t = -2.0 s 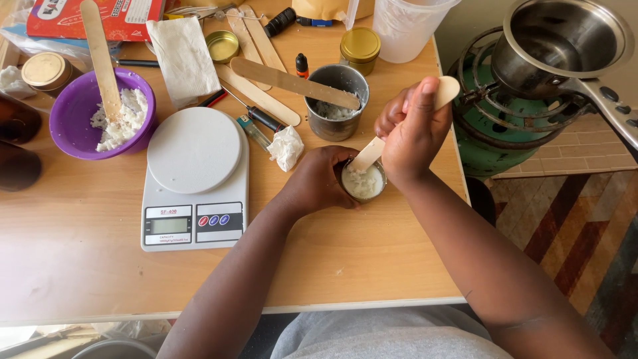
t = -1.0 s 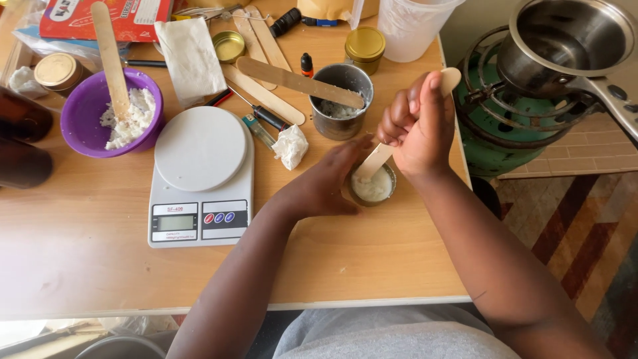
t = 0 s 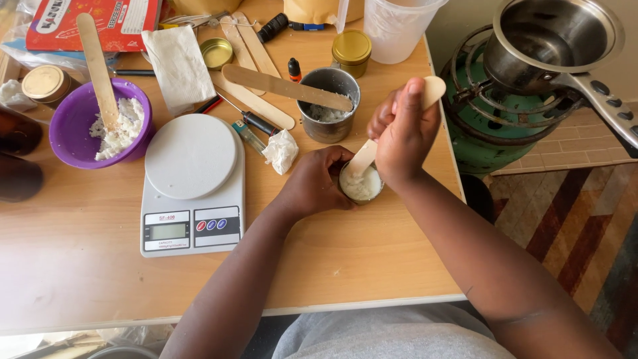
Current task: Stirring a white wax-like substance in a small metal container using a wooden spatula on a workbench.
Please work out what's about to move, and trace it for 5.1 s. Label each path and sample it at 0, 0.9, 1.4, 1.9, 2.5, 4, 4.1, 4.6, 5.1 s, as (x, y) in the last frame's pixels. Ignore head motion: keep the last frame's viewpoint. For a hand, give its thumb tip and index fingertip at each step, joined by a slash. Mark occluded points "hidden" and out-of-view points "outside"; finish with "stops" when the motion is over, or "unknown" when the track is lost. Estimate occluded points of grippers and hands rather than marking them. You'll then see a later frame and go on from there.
pale wooden spatula: (395, 127) (423, 141) (401, 141) (392, 124) (400, 123) (392, 119) (390, 120) (411, 139) (396, 135)
left hand: (351, 205)/(356, 166) (353, 201)/(366, 149) (354, 200)/(357, 156) (354, 201)/(356, 157) (360, 206)/(357, 160) (355, 207)/(355, 173) (356, 208)/(355, 174) (364, 206)/(352, 149) (356, 205)/(353, 156)
right hand: (419, 84)/(396, 111) (443, 109)/(427, 143) (436, 119)/(394, 135) (416, 82)/(387, 106) (445, 72)/(412, 101) (437, 74)/(402, 100) (431, 69)/(398, 98) (455, 113)/(412, 127) (432, 108)/(396, 127)

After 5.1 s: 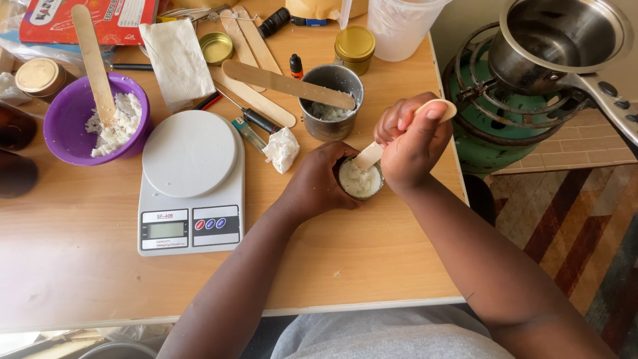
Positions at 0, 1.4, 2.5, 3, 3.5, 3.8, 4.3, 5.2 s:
pale wooden spatula: (403, 135) (395, 155) (410, 147) (398, 158) (398, 129) (386, 120) (409, 153) (394, 119)
left hand: (359, 205)/(357, 155) (358, 207)/(359, 158) (358, 218)/(359, 152) (355, 208)/(355, 161) (353, 210)/(356, 165) (347, 210)/(365, 171) (366, 202)/(360, 156) (362, 211)/(364, 163)
right hand: (442, 107)/(403, 127) (419, 151)/(389, 158) (449, 124)/(407, 140) (416, 155)/(389, 162) (442, 93)/(402, 116) (424, 71)/(395, 107) (418, 123)/(398, 147) (403, 76)/(397, 108)

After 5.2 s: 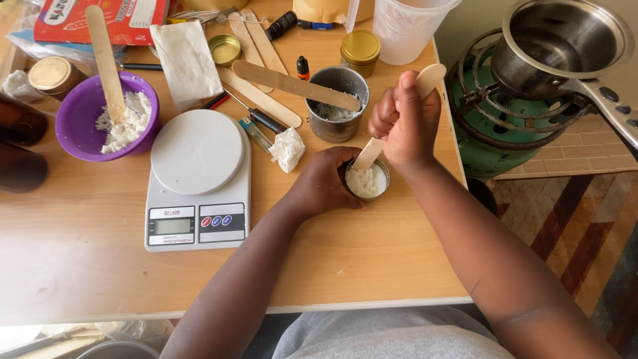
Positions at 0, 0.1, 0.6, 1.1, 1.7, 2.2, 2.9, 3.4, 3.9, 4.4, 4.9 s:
small round metal tin of white wax: (367, 179) (367, 179) (340, 92) (334, 66) (333, 54) (325, 47) (376, 191) (373, 197) stops
pale wooden spatula: (399, 118) (406, 121) (429, 107) (415, 99) (425, 95) (435, 100) (421, 97) (401, 106) (396, 114) (410, 105) (396, 110)
darker wooden spatula: (296, 86) (296, 86) (296, 86) (296, 86) (296, 86) (296, 86) (296, 86) (291, 73) (274, 67) (272, 84) (283, 85)
left hand: (365, 208)/(368, 162) (362, 203)/(369, 157) (309, 106)/(355, 53) (315, 70)/(352, 41) (322, 69)/(356, 45) (315, 65)/(329, 11) (373, 227)/(380, 169) (318, 83)/(282, 88) (274, 75)/(279, 80) (267, 91)/(270, 101) (280, 94)/(282, 101)
right hand: (408, 76)/(402, 108) (400, 88)/(406, 118) (457, 93)/(425, 106) (436, 94)/(415, 100) (458, 82)/(423, 94) (480, 79)/(444, 98) (447, 75)/(423, 97) (409, 95)/(402, 102) (398, 105)/(392, 110) (429, 87)/(408, 104) (407, 97)/(392, 112)

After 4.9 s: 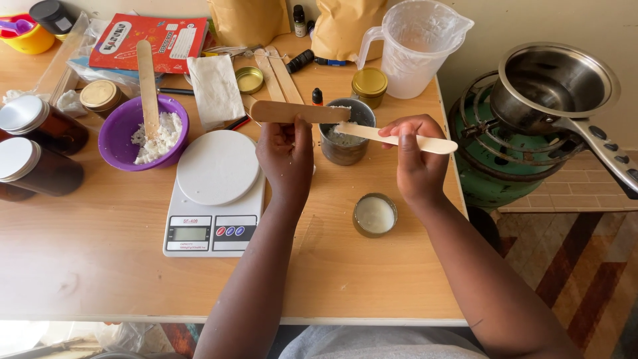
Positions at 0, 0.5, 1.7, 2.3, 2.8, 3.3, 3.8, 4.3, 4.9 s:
pale wooden spatula: (397, 138) (404, 139) (393, 144) (386, 143) (406, 135) (396, 137) (403, 130) (401, 133) (414, 129)
darker wooden spatula: (300, 113) (308, 116) (318, 118) (310, 119) (286, 114) (308, 115) (307, 122) (323, 121) (316, 117)
left hand: (296, 120)/(298, 126) (304, 122)/(307, 127) (316, 121)/(320, 120) (309, 121)/(313, 120) (286, 121)/(288, 125) (301, 122)/(304, 125) (302, 128)/(303, 130) (317, 127)/(322, 131) (306, 123)/(308, 126)
right hand: (406, 127)/(393, 140) (418, 128)/(402, 138) (400, 136)/(392, 149) (385, 132)/(382, 148) (419, 123)/(400, 134) (402, 129)/(393, 142) (407, 122)/(394, 131) (409, 119)/(392, 133) (434, 110)/(408, 130)

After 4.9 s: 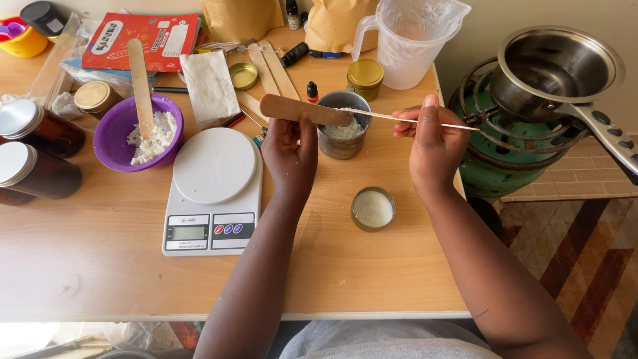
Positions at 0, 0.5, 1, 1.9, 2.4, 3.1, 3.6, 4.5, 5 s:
pale wooden spatula: (409, 120) (412, 117) (395, 123) (383, 125) (400, 117) (400, 121) (406, 119) (382, 132) (378, 130)
darker wooden spatula: (306, 112) (303, 113) (299, 114) (303, 115) (288, 109) (288, 106) (285, 108) (287, 108) (303, 110)
left hand: (299, 118)/(301, 121) (297, 119)/(300, 121) (293, 118)/(303, 118) (292, 120)/(304, 117) (282, 117)/(284, 115) (289, 114)/(289, 115) (284, 117)/(284, 120) (286, 115)/(287, 117) (298, 118)/(301, 121)
right hand: (429, 100)/(403, 121) (433, 103)/(418, 112) (416, 121)/(401, 118) (393, 128)/(377, 128) (410, 106)/(397, 110) (419, 112)/(410, 112) (428, 113)/(420, 113) (390, 130)/(381, 127) (382, 130)/(375, 128)

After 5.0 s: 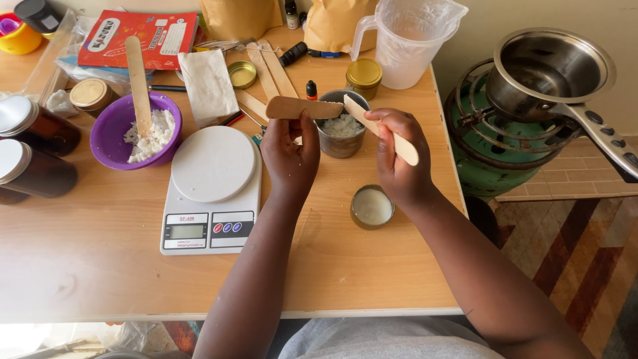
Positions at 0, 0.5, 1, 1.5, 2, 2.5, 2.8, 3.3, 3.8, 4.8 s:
pale wooden spatula: (380, 129) (378, 127) (406, 110) (396, 121) (414, 109) (402, 116) (407, 116) (419, 116) (391, 123) (415, 111)
darker wooden spatula: (304, 109) (306, 114) (307, 115) (299, 115) (298, 121) (312, 117) (305, 115) (299, 113) (297, 116) (271, 105)
left hand: (299, 117)/(302, 120) (301, 120)/(305, 118) (302, 121)/(307, 119) (293, 122)/(297, 121) (296, 127)/(299, 130) (309, 123)/(310, 125) (303, 120)/(303, 127) (300, 117)/(297, 121) (292, 115)/(302, 117) (271, 114)/(266, 111)
right hand: (384, 129)/(377, 127) (381, 129)/(373, 126) (423, 99)/(424, 105) (397, 112)/(403, 119) (447, 92)/(427, 108) (419, 103)/(409, 119) (425, 102)/(412, 119) (439, 105)/(432, 113) (397, 122)/(389, 121) (444, 91)/(429, 109)

